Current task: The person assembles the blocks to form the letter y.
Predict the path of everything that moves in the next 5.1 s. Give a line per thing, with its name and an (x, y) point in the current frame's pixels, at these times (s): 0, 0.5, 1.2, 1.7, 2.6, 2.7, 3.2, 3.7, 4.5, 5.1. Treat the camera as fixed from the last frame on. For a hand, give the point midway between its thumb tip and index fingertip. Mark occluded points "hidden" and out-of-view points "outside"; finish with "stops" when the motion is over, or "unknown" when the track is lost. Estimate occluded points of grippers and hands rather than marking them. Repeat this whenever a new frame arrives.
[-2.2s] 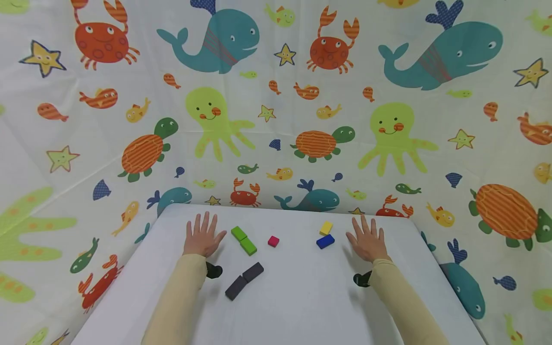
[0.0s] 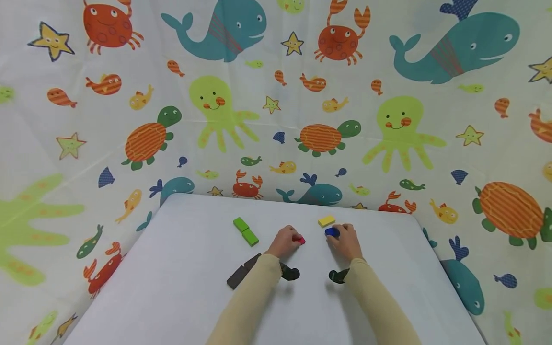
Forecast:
blue block: (332, 232) (330, 234) (325, 233) (318, 234) stops
right hand: (327, 234) (325, 235) (320, 235) (312, 235) (309, 237) (309, 237) (309, 238) (309, 238) (309, 237) (317, 224)

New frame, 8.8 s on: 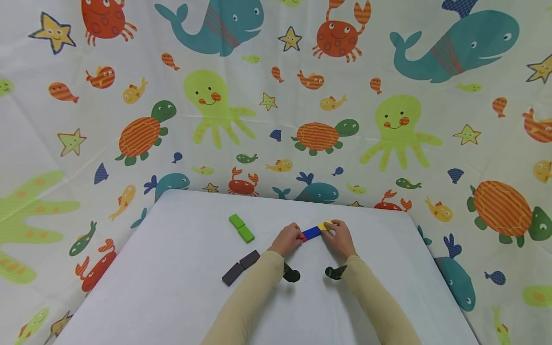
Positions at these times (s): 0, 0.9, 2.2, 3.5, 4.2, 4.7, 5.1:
green block: (246, 234) (246, 234) (246, 234) (247, 237) (251, 240) (263, 232) (274, 234)
left hand: (299, 243) (297, 245) (296, 239) (238, 234) (247, 239) (260, 236) (269, 237)
right hand: (319, 228) (319, 230) (319, 230) (297, 239) stops

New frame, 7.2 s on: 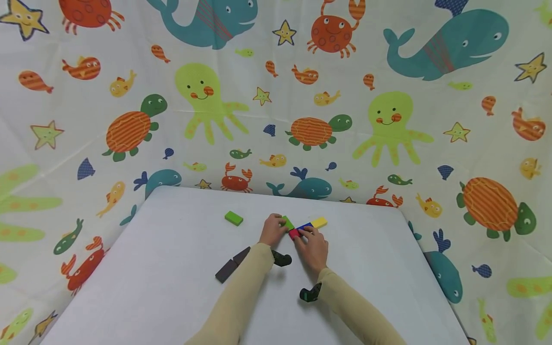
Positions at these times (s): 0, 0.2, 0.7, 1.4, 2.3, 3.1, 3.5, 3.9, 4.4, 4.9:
green block: (234, 218) (234, 218) (234, 218) (234, 218) (237, 218) (245, 216) (251, 216) (260, 213) (264, 215) (269, 212)
left hand: (282, 226) (282, 227) (283, 227) (283, 226) (231, 220) (240, 219) (246, 217) (255, 215) (258, 216) (263, 213)

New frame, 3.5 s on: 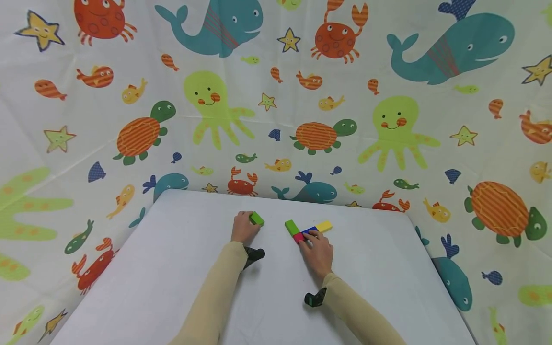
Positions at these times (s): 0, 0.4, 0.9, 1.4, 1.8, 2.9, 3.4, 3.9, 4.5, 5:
green block: (256, 218) (265, 216) (269, 218) (274, 215) (275, 216) (279, 216) (281, 216) stops
left hand: (251, 221) (260, 218) (263, 219) (267, 216) (268, 218) (273, 219) (275, 220) stops

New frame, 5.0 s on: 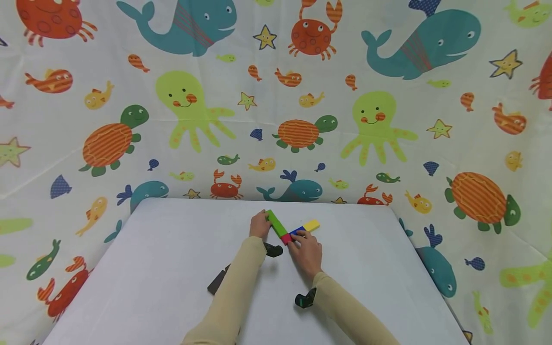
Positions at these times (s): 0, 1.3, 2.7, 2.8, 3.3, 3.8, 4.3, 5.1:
dark gray block: hidden hidden (244, 258) (246, 258) (251, 255) (259, 251) (260, 253) (267, 246)
left hand: (265, 221) (262, 218) (241, 261) (242, 260) (248, 257) (256, 254) (257, 256) (264, 249)

